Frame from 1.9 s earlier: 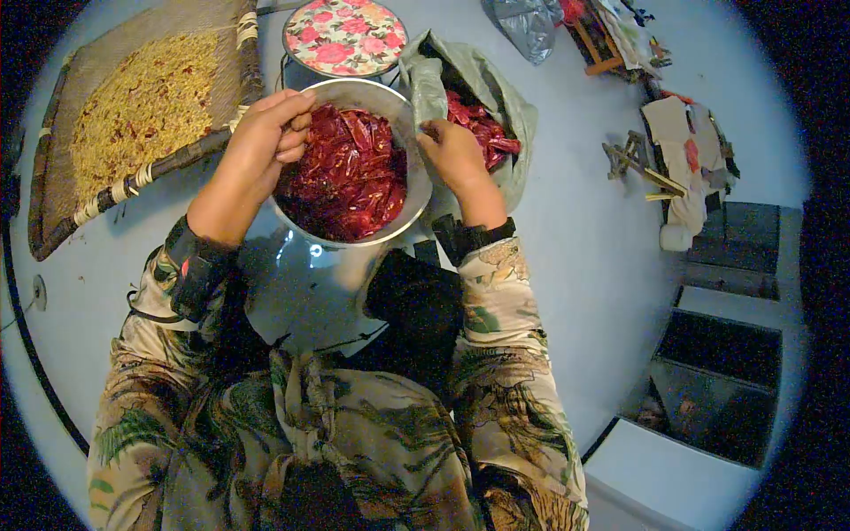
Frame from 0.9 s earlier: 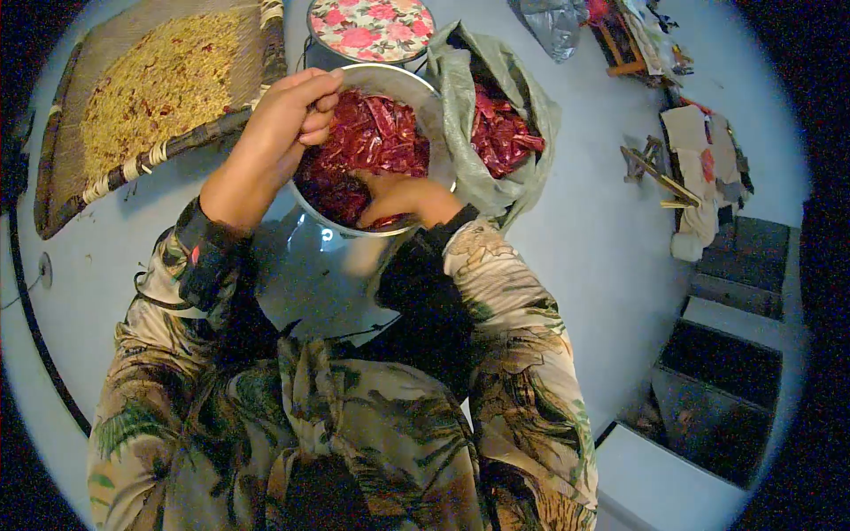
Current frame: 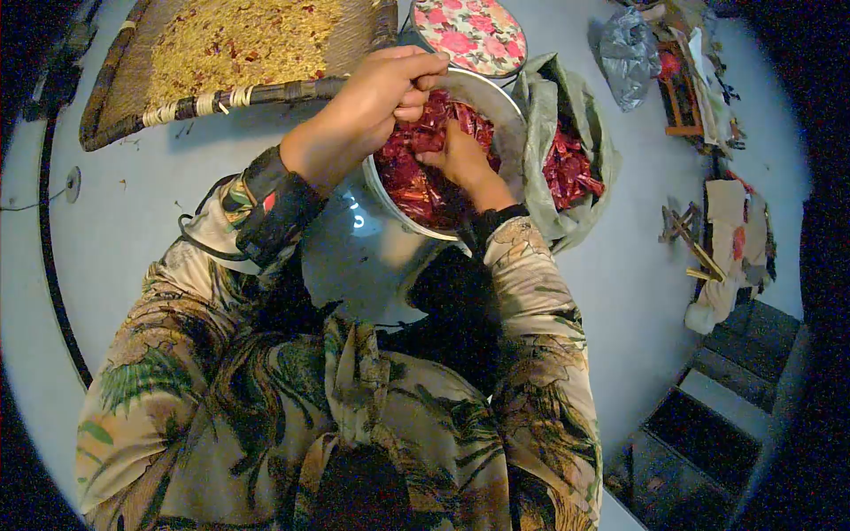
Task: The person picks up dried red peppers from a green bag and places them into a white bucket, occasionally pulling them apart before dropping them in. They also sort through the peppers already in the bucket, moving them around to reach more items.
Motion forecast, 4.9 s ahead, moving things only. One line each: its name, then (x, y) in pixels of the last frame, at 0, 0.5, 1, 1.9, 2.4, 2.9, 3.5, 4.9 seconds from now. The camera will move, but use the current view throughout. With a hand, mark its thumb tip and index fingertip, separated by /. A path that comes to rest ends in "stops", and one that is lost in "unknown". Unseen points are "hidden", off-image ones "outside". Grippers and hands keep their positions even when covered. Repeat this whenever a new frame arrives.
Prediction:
white bucket: (444, 154) (436, 146) (447, 146) (454, 148) (470, 153) (480, 156) (479, 158) (447, 143)
handful of dried red peppers: hidden hidden (419, 130) (480, 141) (562, 134) (602, 162) (575, 160) hidden
left hand: (442, 56)/(437, 71) (426, 47)/(420, 61) (436, 49)/(431, 63) (455, 56)/(445, 69) (467, 70)/(463, 79) (474, 74)/(463, 87) (472, 79)/(466, 87) (448, 46)/(437, 62)
right hand: (421, 160)/(447, 124) (395, 156)/(426, 95) (403, 143)/(406, 109) (481, 132)/(480, 111) (582, 143)/(568, 128) (594, 180)/(614, 160) (577, 168)/(587, 160) (427, 154)/(441, 119)

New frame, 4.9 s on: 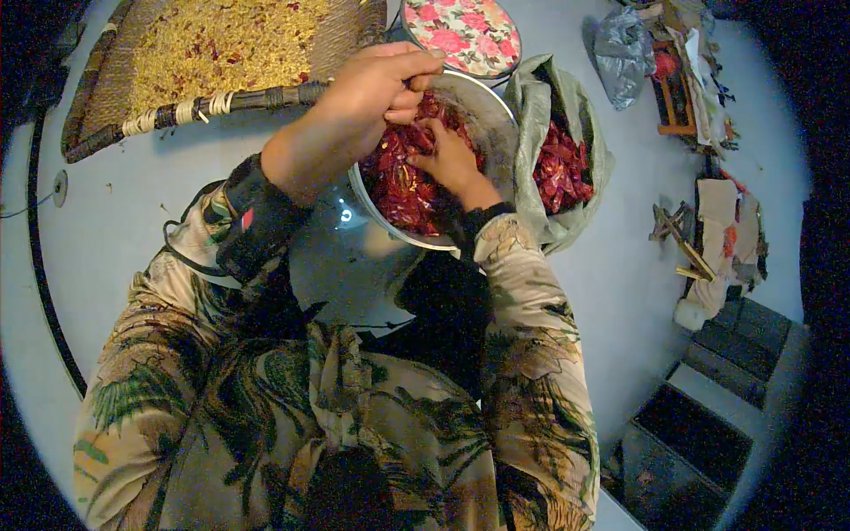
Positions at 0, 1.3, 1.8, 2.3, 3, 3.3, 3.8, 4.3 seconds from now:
handful of dried red peppers: hidden hidden (417, 142) (467, 146) (497, 146) (509, 140) (595, 162) (566, 159)
right hand: (414, 159)/(429, 122) (391, 183)/(416, 121) (407, 162)/(411, 131) (470, 149)/(475, 123) (509, 143)/(497, 130) (530, 132)/(517, 121) (598, 164)/(607, 152) (557, 179)/(569, 162)

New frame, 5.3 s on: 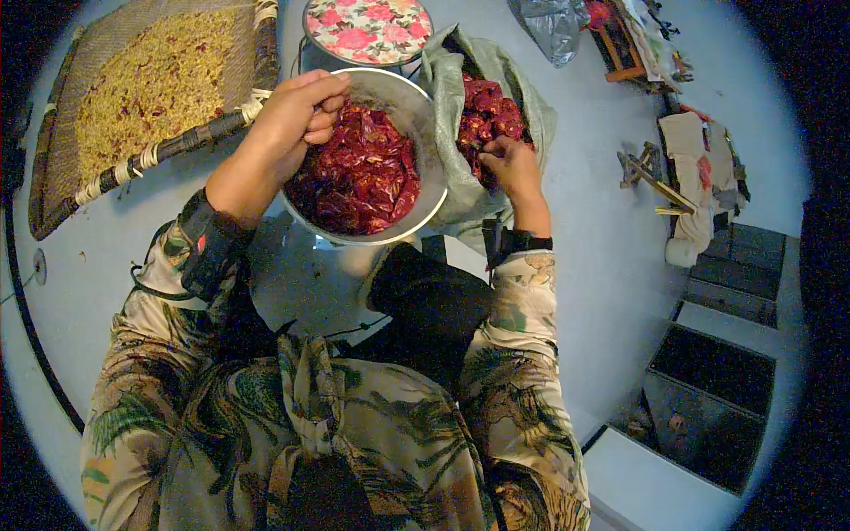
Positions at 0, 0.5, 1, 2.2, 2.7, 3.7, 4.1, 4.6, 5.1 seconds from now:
green woven sack: (486, 129) (486, 129) (491, 133) (518, 134) (562, 144) (509, 138) (502, 129) (488, 122) (480, 127)
left hand: (343, 80)/(339, 89) (344, 81)/(341, 89) (396, 111)/(386, 129) (487, 96)/(471, 107) (552, 118)/(529, 131) (448, 142)/(457, 150) (443, 130)/(444, 139) (416, 124)/(414, 128) (395, 128)/(383, 136)
right hand: (486, 156)/(493, 146) (510, 143)/(516, 143) (511, 166)/(534, 172) (563, 168)/(559, 172) (615, 182)/(613, 181) (486, 128)/(484, 117) (546, 83)/(562, 82) (471, 134)/(468, 124) (491, 141)/(497, 131)

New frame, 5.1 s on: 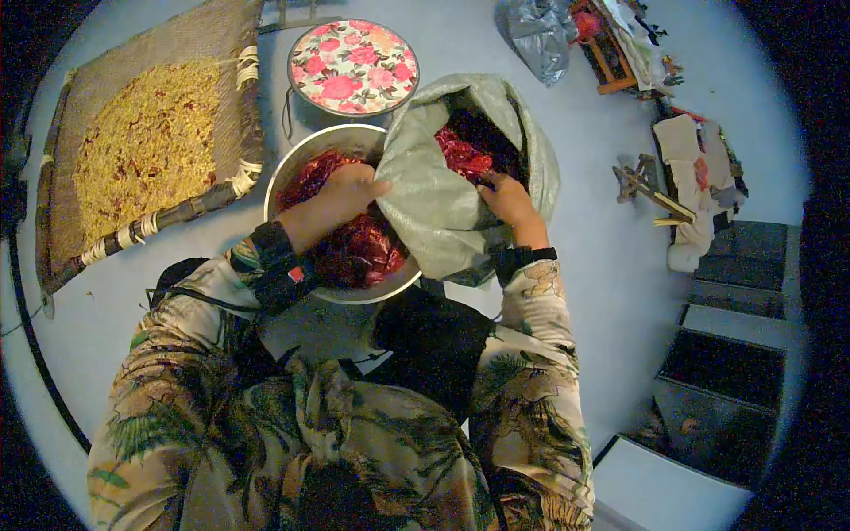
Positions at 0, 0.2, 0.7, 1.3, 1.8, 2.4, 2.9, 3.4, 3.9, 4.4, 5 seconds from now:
white bucket: (348, 215) (348, 215) (324, 238) (319, 231) (320, 226) (319, 225) (319, 232) (331, 232) (339, 227) stops
handful of dried red peppers: hidden hidden hidden hidden hidden (306, 190) (333, 194) (399, 203) (490, 166) (467, 176) (461, 167)
left hand: (382, 188)/(371, 195) (371, 156)/(364, 178) (224, 139)/(234, 157) (217, 134)/(228, 153) (233, 120)/(246, 137) (232, 122)/(244, 140) (234, 130)/(246, 145) (254, 151)/(263, 161) (280, 148)/(284, 164) (280, 149)/(285, 164) (273, 151)/(277, 167)
right hand: (479, 187)/(485, 175) (458, 174)/(461, 163) (386, 210)/(392, 195) (298, 174)/(318, 151) (281, 226)/(303, 170) (291, 203)/(298, 166) (332, 187)/(341, 164) (405, 196)/(399, 170) (493, 181)/(503, 156) (511, 180)/(504, 176) (453, 200)/(474, 187)

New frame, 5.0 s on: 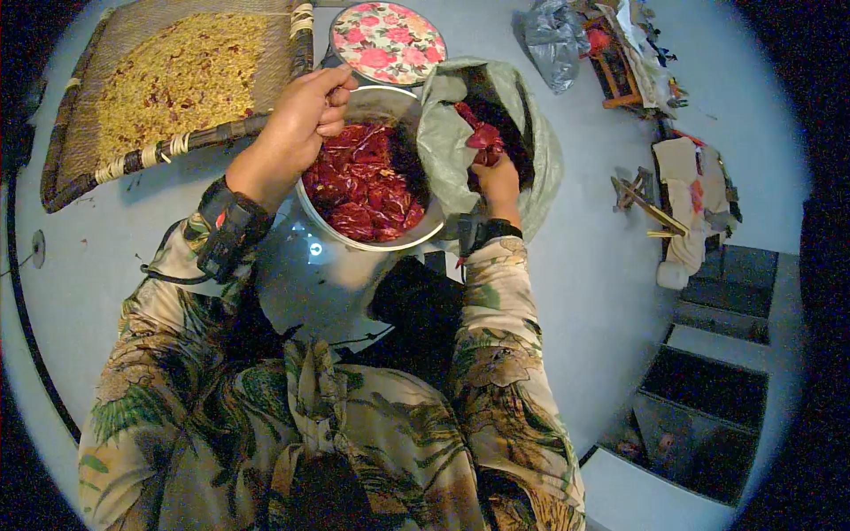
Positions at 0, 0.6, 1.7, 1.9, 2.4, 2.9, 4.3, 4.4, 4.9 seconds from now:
white bucket: (372, 169) (372, 169) (338, 178) (339, 179) (339, 178) (342, 177) (376, 170) stops
handful of dried red peppers: hidden hidden hidden hidden (363, 185) (368, 162) (509, 129) (511, 138) (506, 147)
right hand: (474, 167)/(493, 159) (523, 149)/(528, 145) (342, 232)/(360, 179) (346, 235)/(359, 183) (362, 217)/(354, 185) (363, 171)/(361, 148) (524, 128)/(512, 120) (525, 132)/(512, 125) (535, 147)/(515, 138)

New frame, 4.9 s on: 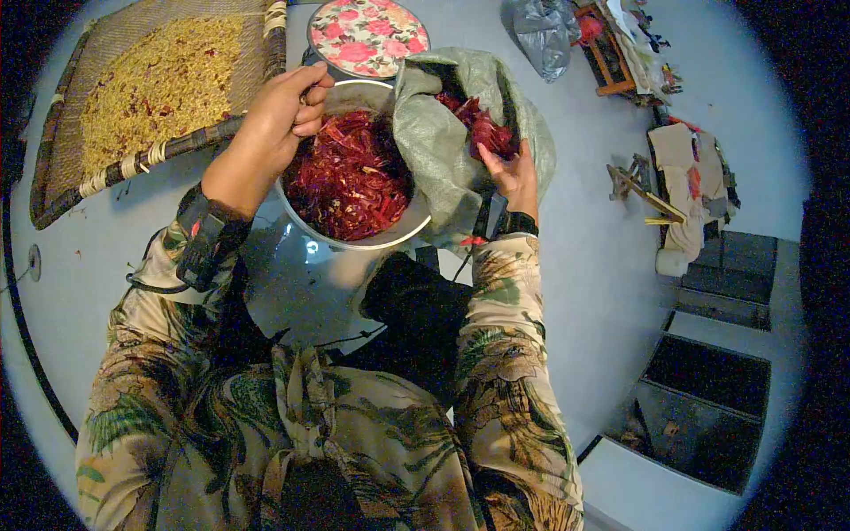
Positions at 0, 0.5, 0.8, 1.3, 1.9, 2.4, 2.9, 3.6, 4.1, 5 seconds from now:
white bucket: (355, 166) (357, 166) (356, 166) (354, 166) (341, 169) (328, 174) (321, 177) (306, 170) (298, 167) (303, 164)
handful of dried red peppers: (493, 137) (484, 137) (483, 138) (482, 135) (464, 120) hidden hidden hidden hidden hidden
left hand: (323, 67)/(324, 80) (321, 68)/(323, 80) (320, 68)/(324, 79) (319, 69)/(323, 83) (314, 68)/(315, 83) (315, 87)/(321, 86) (310, 65)/(315, 78) (285, 57)/(292, 68) (279, 53)/(290, 64) (287, 41)/(297, 55)
right hand: (524, 136)/(503, 128) (517, 143)/(504, 140) (509, 145)/(503, 141) (462, 143)/(475, 144) (466, 135)/(483, 115) (450, 161)/(459, 170) (356, 157)/(369, 144) (318, 170)/(351, 131) (321, 161)/(352, 124) (322, 150)/(329, 127)

